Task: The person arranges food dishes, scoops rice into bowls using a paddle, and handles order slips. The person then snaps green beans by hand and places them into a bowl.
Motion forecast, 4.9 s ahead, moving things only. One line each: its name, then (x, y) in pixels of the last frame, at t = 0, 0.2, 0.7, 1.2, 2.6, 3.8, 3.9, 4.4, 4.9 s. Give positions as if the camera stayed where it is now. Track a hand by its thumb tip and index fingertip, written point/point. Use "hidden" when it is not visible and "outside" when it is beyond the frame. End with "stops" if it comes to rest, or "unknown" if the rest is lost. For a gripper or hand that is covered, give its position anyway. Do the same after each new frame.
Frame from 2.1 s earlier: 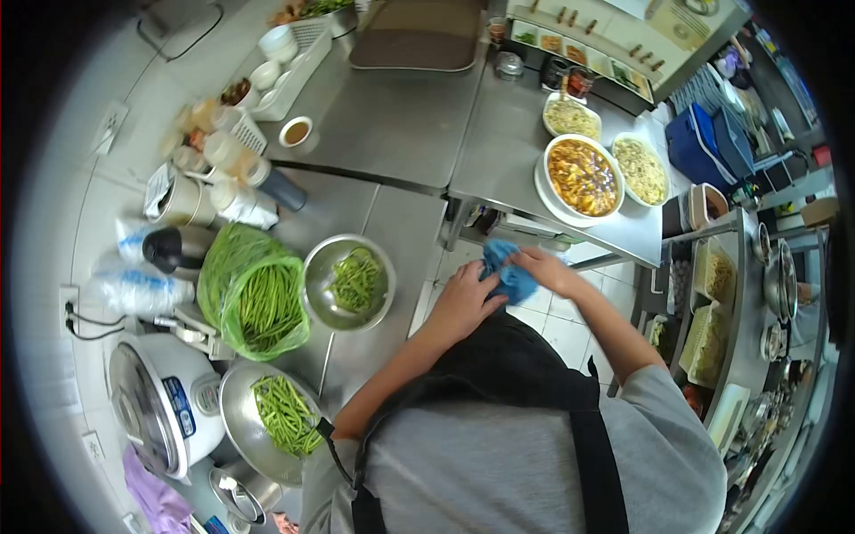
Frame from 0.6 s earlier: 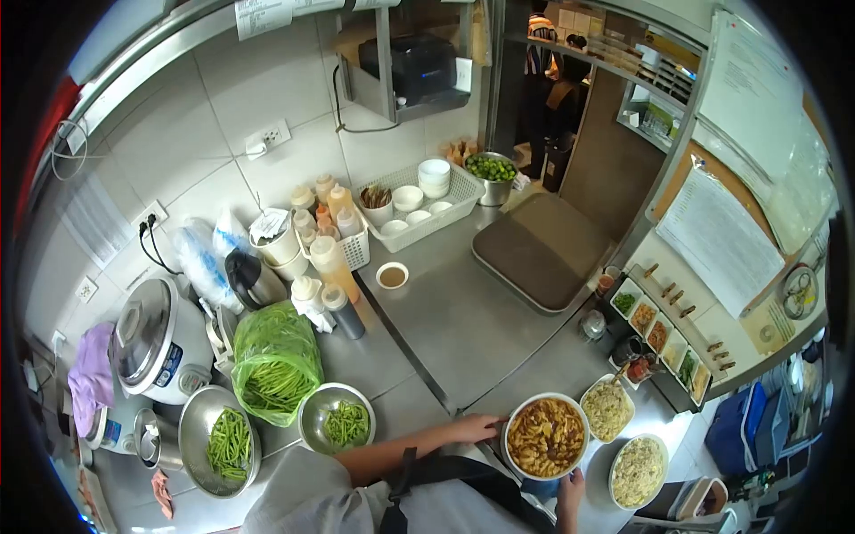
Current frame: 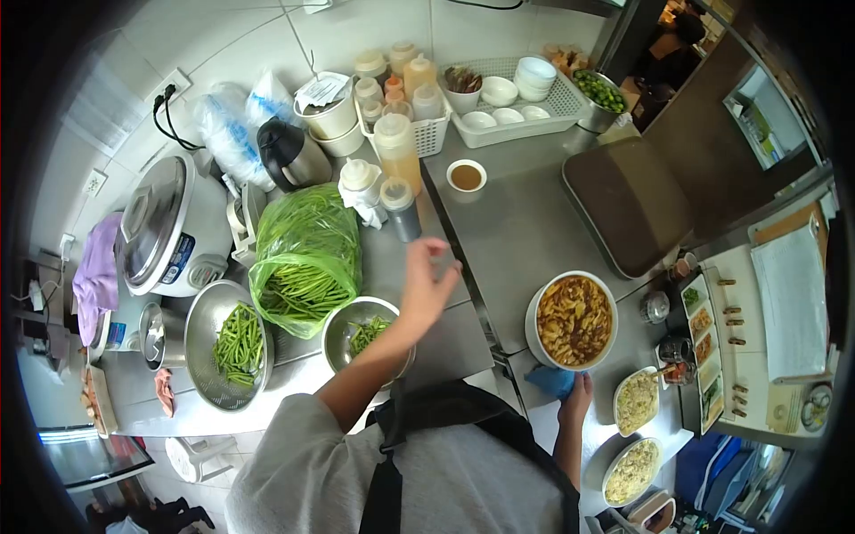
blue cleaning cloth: (549, 382) (550, 360) (563, 345) (577, 347) stops
white underplate: (566, 324) (566, 324) (566, 324) (566, 324) (566, 324) (566, 324) (566, 324) (566, 324) (569, 283)
squeeze bottle wrapped in white paper: (362, 191) (362, 191) (339, 175) (548, 286) (544, 304) (373, 224) stops
wooden clothespin: (661, 372) (661, 372) (661, 372) (661, 372) (661, 372) (667, 371) (669, 371) (683, 369) (606, 300)
left hand: (455, 267)/(442, 242) (387, 225)/(346, 201) (362, 184)/(330, 160) (571, 344)/(559, 258) (557, 363)/(554, 304) (360, 216)/(309, 197) (380, 204)/(327, 179) (515, 248)/(509, 216) (531, 236)/(537, 247)
right hand: (579, 371)/(574, 366) (580, 349)/(578, 346) (582, 337)/(595, 330) (550, 331)/(599, 278) (539, 343)/(579, 301) (682, 366)/(690, 359) (687, 367)/(697, 361) (692, 361)/(693, 360) (625, 304)/(616, 303)

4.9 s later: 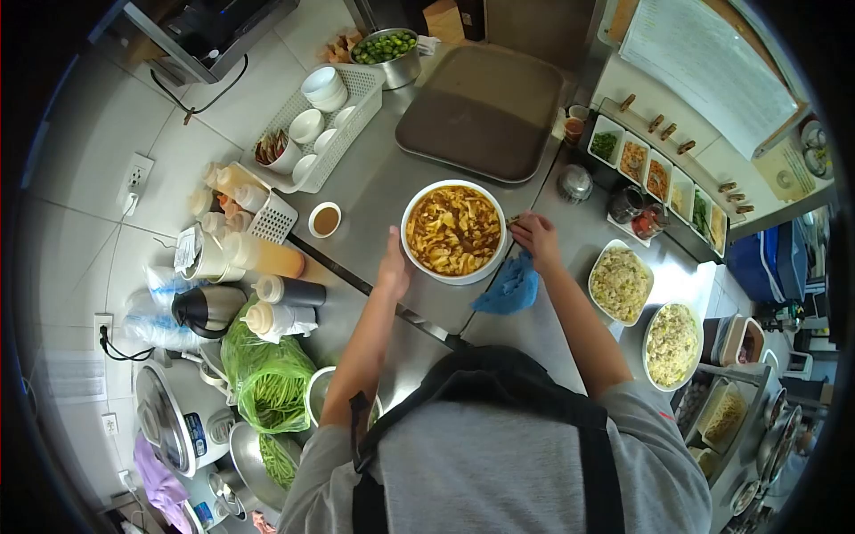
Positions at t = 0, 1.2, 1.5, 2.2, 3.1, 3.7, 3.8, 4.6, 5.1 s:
white bowl of brown soup: (454, 231) (453, 209) (456, 137) (470, 85) stops
white underplate: (457, 240) (455, 219) (459, 152) (474, 102) stops
wooden clothespin: (514, 220) hidden hidden hidden (524, 99) (524, 99) (524, 99) (524, 99) hidden
left hand: (394, 230)/(413, 229) (395, 205)/(411, 208) (400, 129)/(415, 135) (412, 87)/(411, 88) (451, 258)/(447, 236) (450, 280)/(443, 253) (452, 280)/(444, 253) unknown
right hand: (531, 211)/(527, 214) (510, 200)/(502, 196) (513, 129)/(505, 128) (520, 97)/(518, 99) (460, 250)/(462, 239) (449, 271)/(452, 267) (454, 264)/(459, 262) (511, 306)/(530, 297) (512, 304)/(530, 293)

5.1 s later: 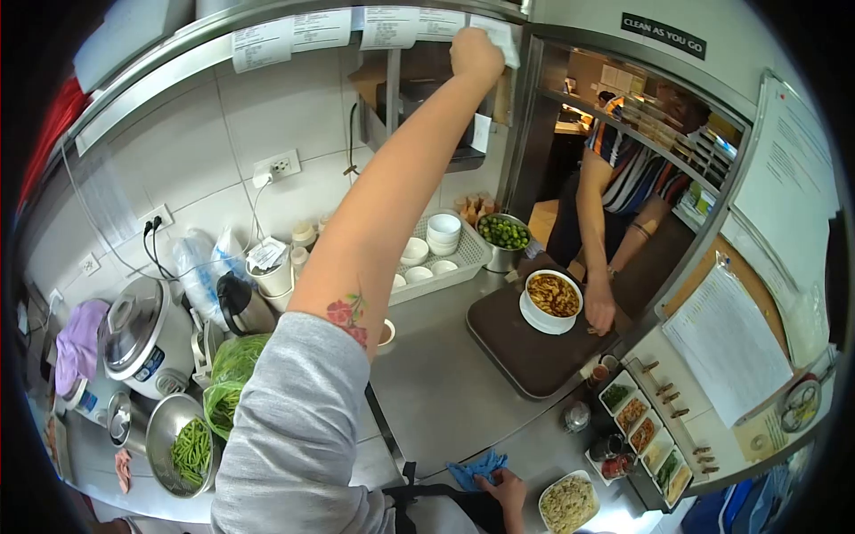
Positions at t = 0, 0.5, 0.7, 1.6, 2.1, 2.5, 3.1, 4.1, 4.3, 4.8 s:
white paper order slip: (496, 40) (484, 26) hidden hidden hidden hidden (420, 27) stops
wooden clothespin: hidden hidden hidden hidden (220, 522) (212, 525) (130, 507) (190, 320) (185, 321) (86, 192)
white charging cable: (259, 220) (259, 220) (259, 220) (259, 220) (259, 220) (259, 220) (259, 220) (99, 211) (62, 190) (77, 146)
left hand: (488, 46)/(483, 38) (526, 62)/(479, 19) (492, 371)/(500, 368) (224, 527)/(215, 521) (223, 528)/(222, 522) (206, 528)/(215, 529) (130, 518)/(132, 515) (130, 288)/(131, 283) (101, 244)/(109, 250) (57, 162)/(68, 161)
right hand: (477, 479)/(494, 478) (476, 480)/(496, 475) (480, 482)/(503, 458) outside outside outside (147, 321)/(153, 291) (188, 331)/(188, 325) (183, 338)/(187, 331) (82, 215)/(90, 204)

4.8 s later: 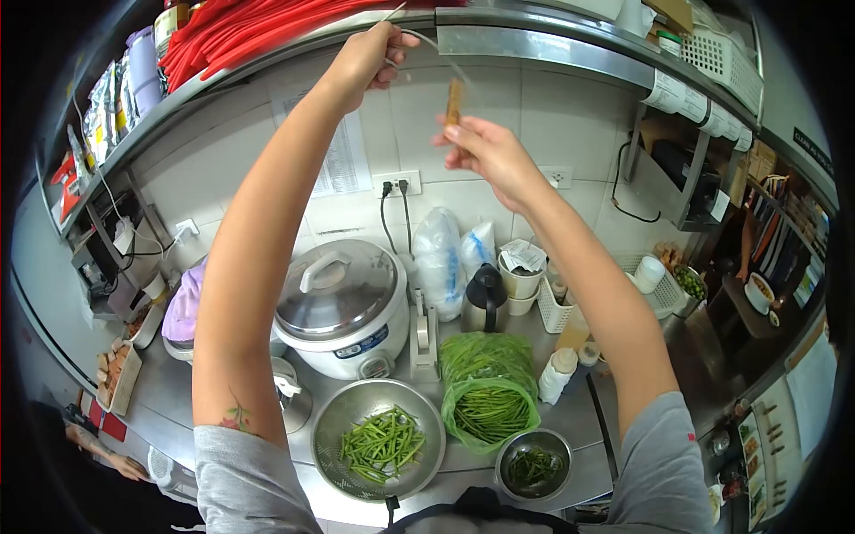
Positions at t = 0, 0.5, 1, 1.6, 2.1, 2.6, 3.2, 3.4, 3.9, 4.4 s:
wooden clothespin: (454, 104) (407, 59) (421, 44) hidden hidden (436, 30) hidden hidden hidden hidden
white charging cable: (421, 39) (428, 42) (423, 36) (406, 44) (393, 51) (383, 41) (388, 57) stops
left hand: (395, 32)/(416, 47) (398, 31)/(405, 40) (395, 24)/(405, 32) (372, 211)/(359, 175) (434, 501)/(445, 488) (433, 502)/(446, 492) (447, 506)/(458, 503) (451, 509)/(462, 505) (574, 516)/(578, 509) (595, 512)/(596, 507)
right hand: (449, 129)/(439, 122) (391, 75)/(379, 76) (399, 63)/(388, 63) (387, 74)/(379, 66) (417, 36)/(414, 36) (399, 26)/(392, 27) (490, 351)/(488, 336) (613, 373)/(604, 375) (620, 396)/(612, 387) (636, 391)/(638, 388)

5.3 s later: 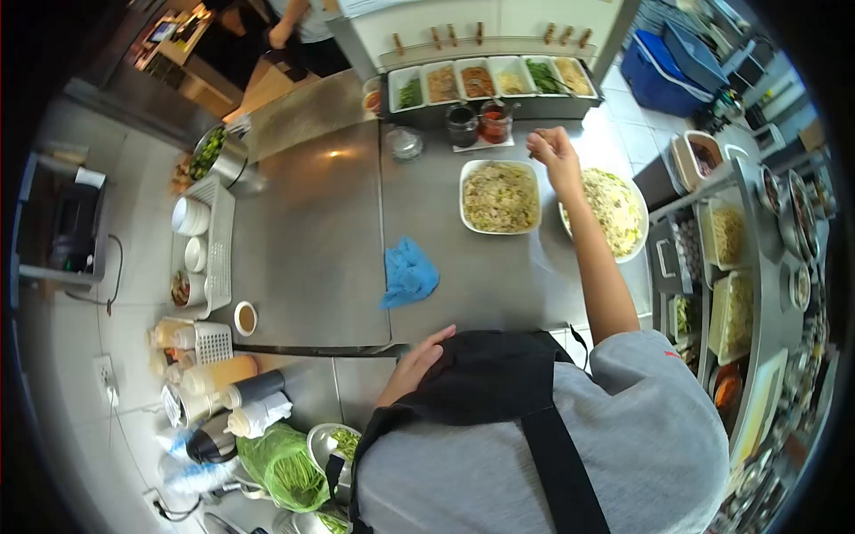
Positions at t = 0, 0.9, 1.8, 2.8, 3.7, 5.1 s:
white rice paddle: outside outside outside outside (599, 193) (588, 189)
round white bowl of fried rice: (608, 214) (608, 214) (608, 214) (608, 214) (608, 214) (585, 202)
left hand: (439, 348)/(453, 330) (423, 439)/(422, 409) outside outside (558, 324)/(559, 309) (554, 221)/(552, 218)
right hand: (532, 136)/(535, 137) (381, 148)/(376, 130) outside outside (644, 227)/(633, 206) (639, 221)/(630, 204)

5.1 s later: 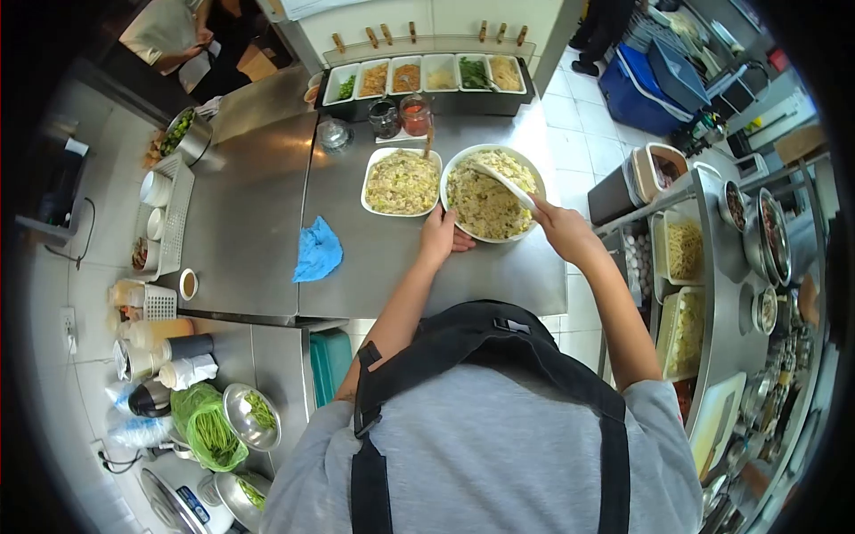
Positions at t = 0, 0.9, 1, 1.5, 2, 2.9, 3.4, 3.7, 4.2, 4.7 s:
white rice paddle: (501, 182) (483, 222) (483, 224) (510, 190) (514, 157) (537, 181) (484, 190) (342, 311) outside outside
left hand: (453, 209)/(456, 208) (435, 230)/(446, 229) (435, 230)/(446, 229) (436, 231)/(446, 230) (437, 232)/(448, 231) (436, 238)/(447, 234) (459, 271)/(464, 260) (408, 334)/(408, 306) outside outside
right hand: (536, 210)/(532, 194) (523, 250)/(515, 233) (522, 249)/(514, 233) (547, 217)/(541, 204) (547, 182)/(544, 170) (557, 221)/(555, 202) (524, 244)/(528, 209) (436, 354)/(409, 327) (333, 468)/(305, 463) (322, 467)/(304, 457)

